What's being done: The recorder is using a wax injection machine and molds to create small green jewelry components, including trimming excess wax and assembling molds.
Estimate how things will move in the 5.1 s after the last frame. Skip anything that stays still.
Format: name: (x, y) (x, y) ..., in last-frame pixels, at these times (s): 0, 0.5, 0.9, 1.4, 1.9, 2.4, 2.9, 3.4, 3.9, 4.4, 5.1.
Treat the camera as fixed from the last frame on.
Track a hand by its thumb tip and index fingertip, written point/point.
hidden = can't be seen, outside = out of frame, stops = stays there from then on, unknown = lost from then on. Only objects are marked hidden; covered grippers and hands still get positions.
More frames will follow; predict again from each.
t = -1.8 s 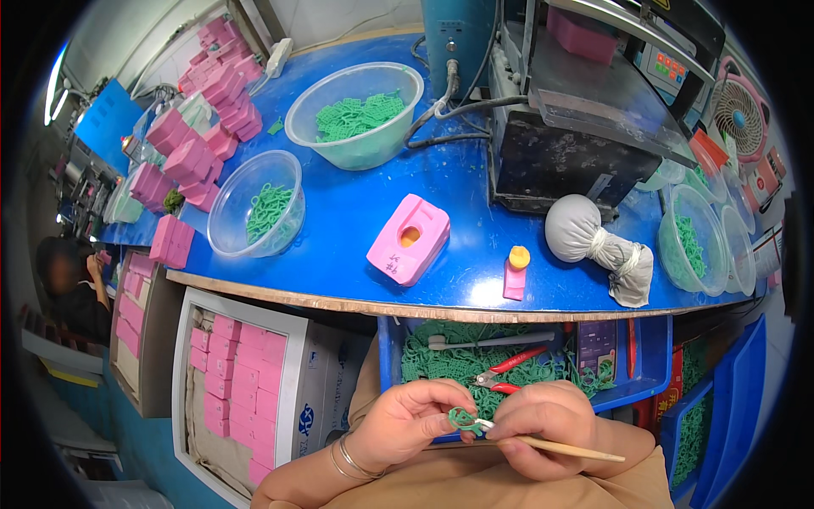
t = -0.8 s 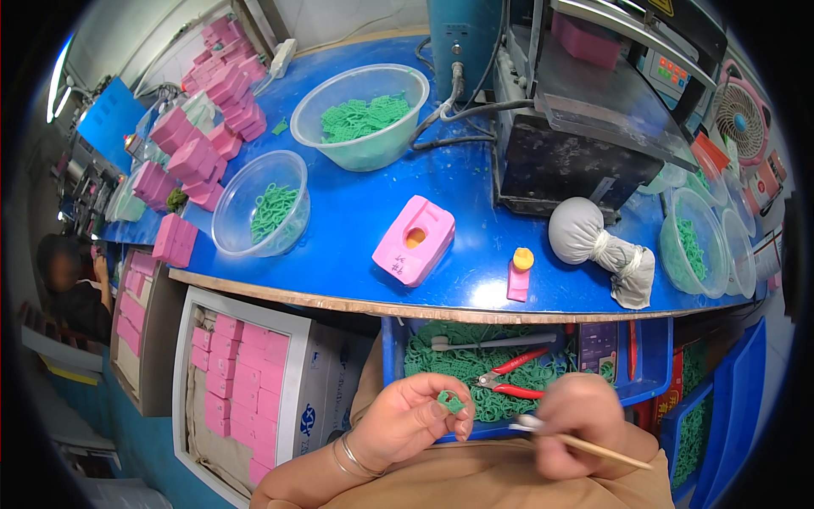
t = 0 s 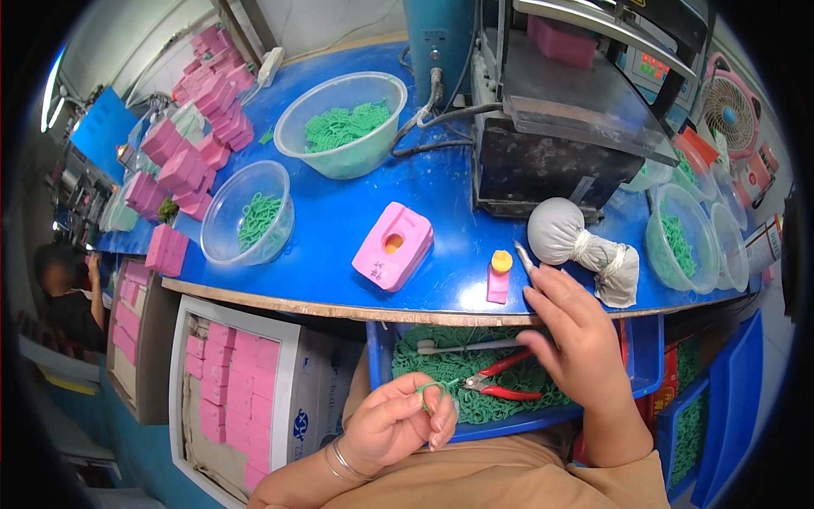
green wax ring: (436, 392) (445, 418) (447, 412) hidden hidden hidden hidden hidden hidden hidden hidden
wooden-handled craft knife: (529, 266) (532, 287) stops
pink silicone mold: (393, 246) (393, 246) (393, 246) (394, 249) (383, 278) (388, 383) (401, 405) (425, 414) (419, 419) (446, 428) (465, 459)
pink mold insert with yellow plug: (500, 276) (500, 276) (500, 276) (500, 276) (500, 276) (500, 276) (500, 276) (500, 276) (566, 326) (451, 422) hidden
white cloth powder bag: (579, 246) (579, 246) (579, 246) (579, 246) (579, 246) (579, 246) (547, 387) (583, 241) (594, 250) stops
left hand: (411, 396)/(431, 405) (434, 435)/(447, 420) (452, 457)/(447, 383) (401, 301)/(362, 239) (367, 307)/(358, 257) (355, 351)/(374, 336) (381, 356)/(414, 355) (436, 417)/(431, 397) (437, 418)/(428, 383) (428, 418)/(446, 389) (450, 439)/(446, 416)
right hand: (528, 343)/(538, 297) (468, 421)/(469, 403) (468, 426)/(479, 410) (736, 261)/(739, 268) (717, 273)/(727, 262) (468, 461)/(460, 445) (531, 396)/(515, 383) (583, 278)/(586, 234) (554, 341)/(549, 298) (476, 426)/(458, 406) (425, 421)/(462, 405)

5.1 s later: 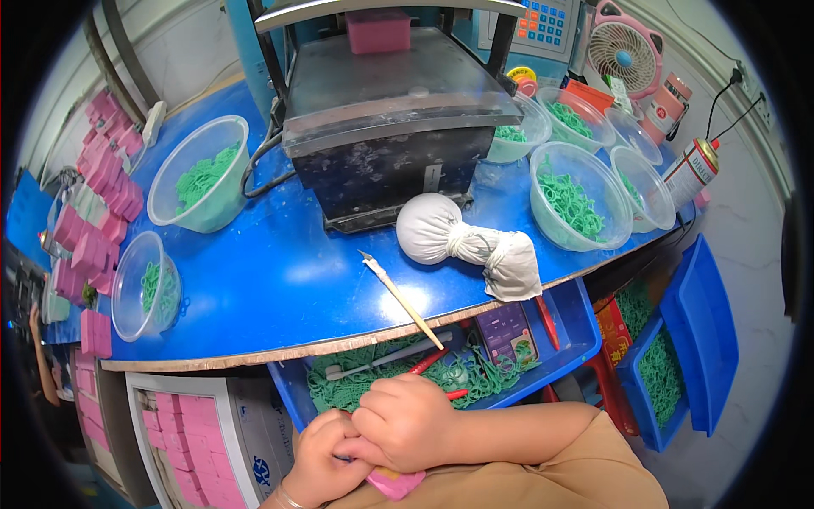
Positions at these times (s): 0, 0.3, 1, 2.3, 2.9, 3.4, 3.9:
pink silicone mold: (393, 476) (371, 458) (343, 448) (318, 401) (254, 338) (284, 332) (360, 392)
clear plastic tray: (397, 104) (397, 104) (397, 104) (397, 104) (412, 189) (343, 417) (360, 381)
pink silicone mold: (379, 32) (379, 32) (379, 32) (379, 32) (412, 85) (320, 340) (249, 300)
left hand: (383, 456)/(368, 437) (382, 446)/(364, 424) (347, 441)/(331, 415) (347, 432)/(307, 361) (294, 376)/(230, 299) (340, 384)/(271, 271) (379, 448)/(351, 427)
right hand: (339, 448)/(373, 425) (338, 445)/(361, 419) (356, 435)/(343, 412) (390, 399)/(372, 326) (554, 290)/(471, 256) (413, 455)/(352, 413) (415, 456)/(376, 434)

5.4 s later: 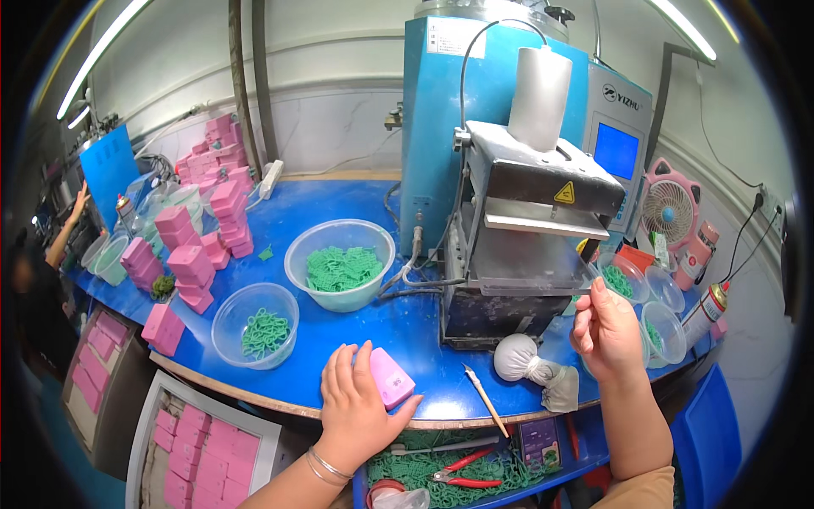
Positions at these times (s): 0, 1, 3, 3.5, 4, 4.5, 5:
clear plastic tray: (534, 265) (522, 288) hidden hidden hidden (521, 273) (521, 273)
pink silicone mold: (388, 378) (393, 379) (174, 497) (177, 499) stops
pink silicone mold: (167, 421) (167, 421) (167, 421) (164, 415) (248, 457) (399, 491) (425, 478)
left hand: (411, 400)/(364, 346) (386, 396)/(354, 344) (179, 486)/(157, 468) (179, 427)/(156, 414) (256, 469)/(255, 441) outside/(413, 478) (400, 494)/(388, 480)
right hand: (606, 277)/(581, 300) (574, 282)/(551, 316) unknown

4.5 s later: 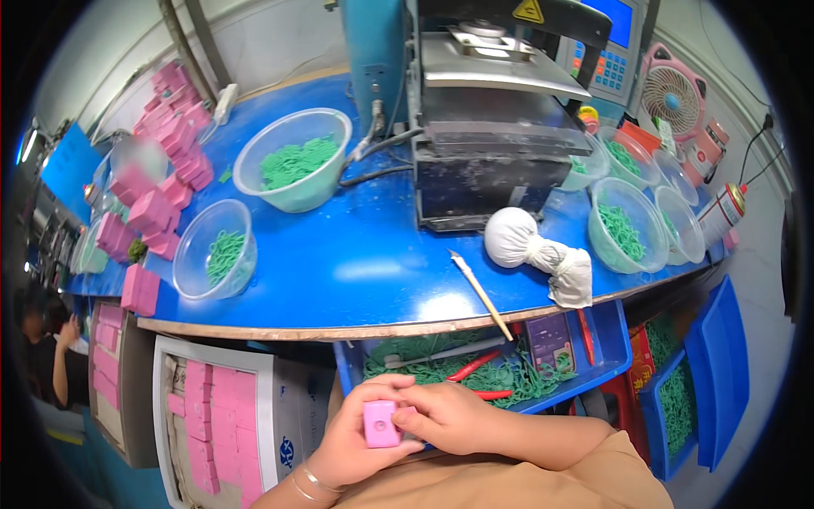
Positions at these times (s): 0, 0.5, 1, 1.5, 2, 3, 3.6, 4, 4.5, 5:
pink silicone mold: (382, 424) (389, 419) (385, 418) (371, 394) (418, 408) (387, 425) (393, 418) (393, 400) (399, 418) (406, 421)
left hand: (422, 447)/(404, 401) (392, 422)/(378, 405) (374, 416)/(366, 401) (362, 411)/(355, 359) (402, 455)/(385, 363) (331, 383)/(388, 384) (346, 383)/(394, 378) (416, 409)/(401, 374) (372, 391)/(398, 370) (374, 394)/(402, 373)
right hand: (392, 418)/(398, 410) (402, 404)/(408, 428) (405, 394)/(405, 422) (423, 352)/(408, 353) (433, 389)/(411, 398) (402, 430)/(391, 409) (409, 412)/(411, 400) (400, 429)/(402, 418) (410, 425)/(399, 410) (419, 425)/(416, 415)

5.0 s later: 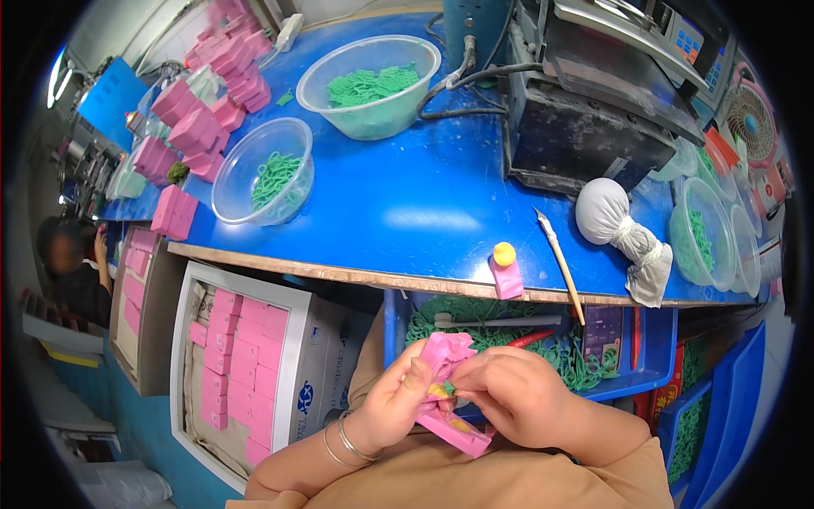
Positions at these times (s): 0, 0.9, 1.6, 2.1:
pink silicone mold: (448, 392) (387, 234) (403, 220) (403, 220)
green wax ring: (448, 387) (499, 316) (478, 407) (472, 393)
left hand: (423, 358)/(454, 337) (405, 261)/(359, 208) (470, 388)/(487, 380) (455, 395)/(471, 376)
right hand: (463, 401)/(466, 389) (522, 338)/(494, 319) (487, 360)/(479, 331) (485, 397)/(484, 379)

